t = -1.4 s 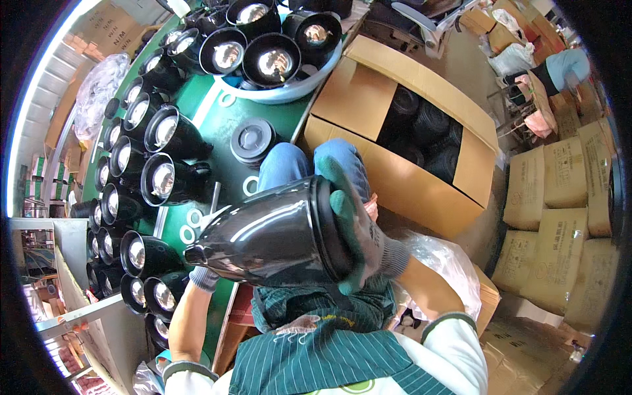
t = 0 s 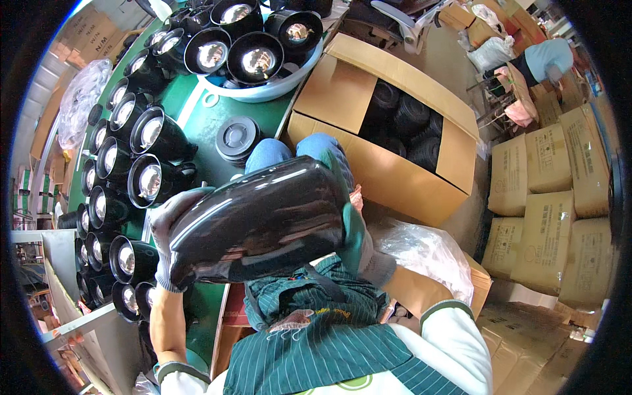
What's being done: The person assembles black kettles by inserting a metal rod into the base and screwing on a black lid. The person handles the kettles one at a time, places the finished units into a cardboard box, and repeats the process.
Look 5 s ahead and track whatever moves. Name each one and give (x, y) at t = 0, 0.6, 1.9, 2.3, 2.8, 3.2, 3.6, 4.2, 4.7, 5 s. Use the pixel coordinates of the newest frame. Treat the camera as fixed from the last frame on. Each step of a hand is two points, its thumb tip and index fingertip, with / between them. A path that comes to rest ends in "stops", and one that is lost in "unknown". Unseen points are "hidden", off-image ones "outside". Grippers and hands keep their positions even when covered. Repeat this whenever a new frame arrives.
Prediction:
black kettle body: (259, 222) (345, 208) (296, 260) stops
round black screw lid: (341, 205) hidden (296, 236) stops
metal T-handle wrench: (198, 214) (198, 214) (293, 213) (284, 224) (288, 217) (285, 202) (278, 190) (291, 215) (273, 211) (257, 197)
left hand: (210, 216)/(204, 192) (294, 275)/(279, 187) (286, 254)/(274, 210) (266, 189)/(284, 181) (359, 181)/(361, 184) (280, 228)/(267, 200) (310, 228)/(274, 220) (282, 221)/(272, 208) (279, 199)/(274, 210) (288, 172)/(285, 181)
right hand: (339, 243)/(329, 175) (360, 193)/(350, 170) (317, 160)/(284, 168) (349, 254)/(345, 260) (261, 314)/(262, 306) (257, 313)/(233, 305) (300, 185)/(292, 170) (329, 183)/(338, 209) (331, 242)/(338, 233) (312, 280)/(324, 266)

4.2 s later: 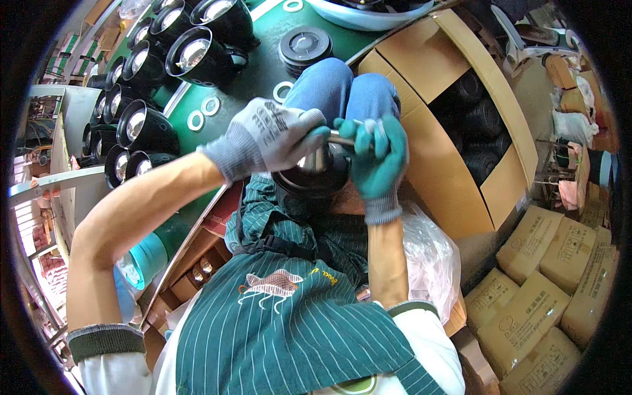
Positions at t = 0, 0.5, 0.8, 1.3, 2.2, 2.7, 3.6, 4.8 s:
black kettle body: (308, 193) (308, 193) (308, 193) (308, 193) (292, 64) outside outside outside
black kettle body: hidden hidden hidden hidden outside outside outside (243, 134)
round black screw lid: (310, 173) (310, 173) (310, 173) (310, 173) (374, 21) hidden hidden hidden
metal T-handle wrench: (326, 140) (290, 91) (277, 68) (281, 87) (243, 90) (232, 92) stops
left hand: (313, 141)/(309, 124) (323, 114)/(310, 126) (346, 92)/(337, 102) (318, 78)/(326, 86) (215, 80)/(210, 50) outside outside (227, 145)/(228, 129)
right hand: (384, 127)/(379, 159) (358, 187)/(368, 183) (314, 220)/(336, 211) (313, 195)/(325, 134) (374, 74)/(364, 57) (403, 105)/(384, 101) (381, 82)/(369, 82) (280, 86)/(284, 88)

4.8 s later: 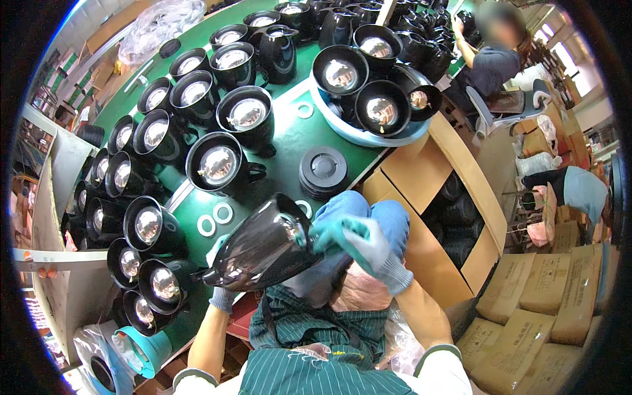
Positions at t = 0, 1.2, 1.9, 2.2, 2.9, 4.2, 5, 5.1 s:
black kettle body: (262, 247) (291, 275) (322, 271) (310, 271) (325, 271) (346, 304) stops
round black screw lid: (323, 166) (342, 279) (378, 268) (377, 279) (395, 274) (342, 289) stops
metal T-handle wrench: (269, 221) (269, 221) (269, 221) (269, 221) (269, 221) (387, 279) (377, 276) (377, 273)
left hand: (248, 258)/(247, 242) (287, 284)/(298, 259) (281, 257)/(286, 243) (277, 251)/(280, 240) (290, 261)/(292, 238) (354, 308)/(365, 262) (381, 243)/(383, 238) (399, 252)/(399, 247)
right hand: (326, 232)/(324, 229) (335, 325)/(340, 253) (342, 308)/(353, 253) (364, 316)/(384, 241) (387, 283)/(385, 246) (412, 249)/(381, 231) (374, 354)/(372, 335) (358, 361)/(361, 343)

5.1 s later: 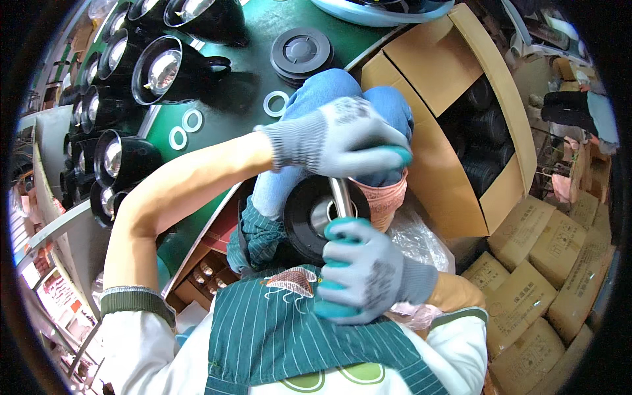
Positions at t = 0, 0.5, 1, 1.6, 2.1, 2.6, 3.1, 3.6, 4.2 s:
black kettle body: (320, 225) (320, 225) (320, 225) (320, 225) (320, 225) (320, 225) (320, 225) (330, 213) hidden
round black screw lid: (326, 214) (326, 214) (326, 214) (326, 214) (326, 214) (326, 214) (326, 214) (389, 210) hidden
metal T-handle wrench: (341, 199) (372, 167) (359, 155) (333, 212) (331, 200) (314, 208) (314, 105) (215, 109) (215, 114)
left hand: (396, 164)/(400, 155) (378, 169)/(379, 134) (363, 207)/(331, 174) (320, 212)/(332, 178) (330, 188)/(339, 163) (348, 177)/(373, 160) (280, 117)/(290, 96) (225, 144)/(201, 117) unknown
right hand: (326, 312)/(333, 288) (274, 293)/(263, 260) (387, 154)/(370, 132) (406, 232)/(387, 248) (355, 284)/(367, 270) (285, 309)/(283, 301) (340, 269)/(394, 198) (362, 263)/(393, 202) (426, 102)/(391, 73)

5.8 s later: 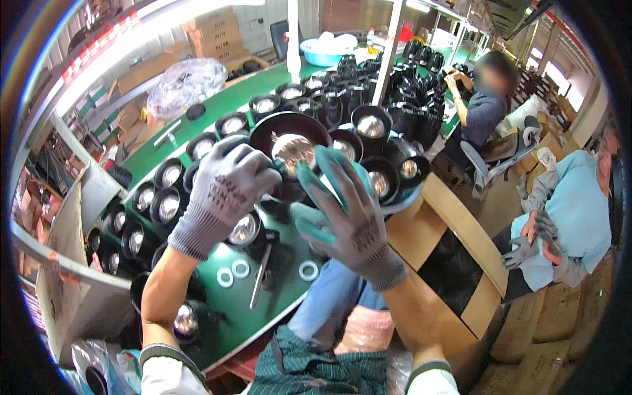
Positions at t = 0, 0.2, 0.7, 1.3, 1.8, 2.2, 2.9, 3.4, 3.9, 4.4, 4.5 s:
black kettle body: (289, 153) (317, 242) (294, 321) (288, 309) (290, 303) (300, 322) (327, 318) (327, 316) (323, 309) (373, 313) (406, 312)
round black screw lid: (332, 236) (332, 236) (332, 236) (327, 235) (323, 294) (343, 328) (381, 317) (383, 317) (383, 309) hidden hidden
left hand: (263, 190)/(270, 179) (272, 278)/(274, 256) (243, 294)/(277, 296) (265, 301)/(279, 292) (282, 305)/(291, 291) (303, 322)/(314, 305) (302, 301)/(305, 288) (296, 300)/(299, 286) (296, 296)/(294, 276) (349, 329)/(366, 282) (350, 356)/(383, 312)
right hand: (308, 226)/(307, 180) (329, 286)/(336, 265) (336, 377)/(336, 358) (316, 255)/(327, 217) (314, 346)/(314, 275) (343, 369)/(338, 322) (358, 328)/(376, 294) (363, 327)/(383, 279) (384, 307)/(384, 276) (400, 321)/(400, 295) (410, 315)/(407, 291)

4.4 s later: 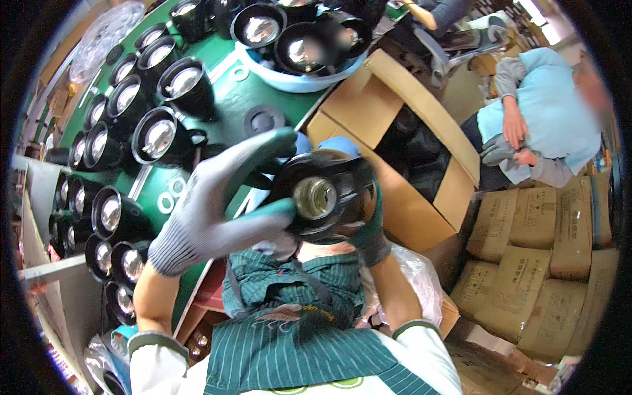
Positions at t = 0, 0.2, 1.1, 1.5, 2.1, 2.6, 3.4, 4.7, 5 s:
black kettle body: (318, 196) (363, 192) (324, 199) (260, 210) (328, 210) (296, 249) stops
round black screw lid: hidden hidden hidden (334, 209) (378, 183) (304, 225) (306, 242) stops
metal T-handle wrench: (196, 160) (196, 160) (196, 160) (196, 160) (196, 160) (204, 172) (329, 184) (299, 196) (289, 204)
left hand: (278, 219)/(285, 145) (288, 258)/(315, 181) (313, 273)/(296, 225) (194, 199)/(210, 176) (266, 217)/(268, 197) (214, 192)/(191, 175) (330, 248)/(310, 184) (329, 173)/(325, 177) (340, 177)/(334, 182)
right hand: (357, 204)/(352, 171) (369, 196)/(360, 167) (375, 221)/(369, 185) (338, 265)/(341, 163) (380, 185)/(359, 154) (303, 226)/(323, 176) (315, 161)/(290, 154) (326, 296)/(319, 288) (298, 310)/(302, 305)

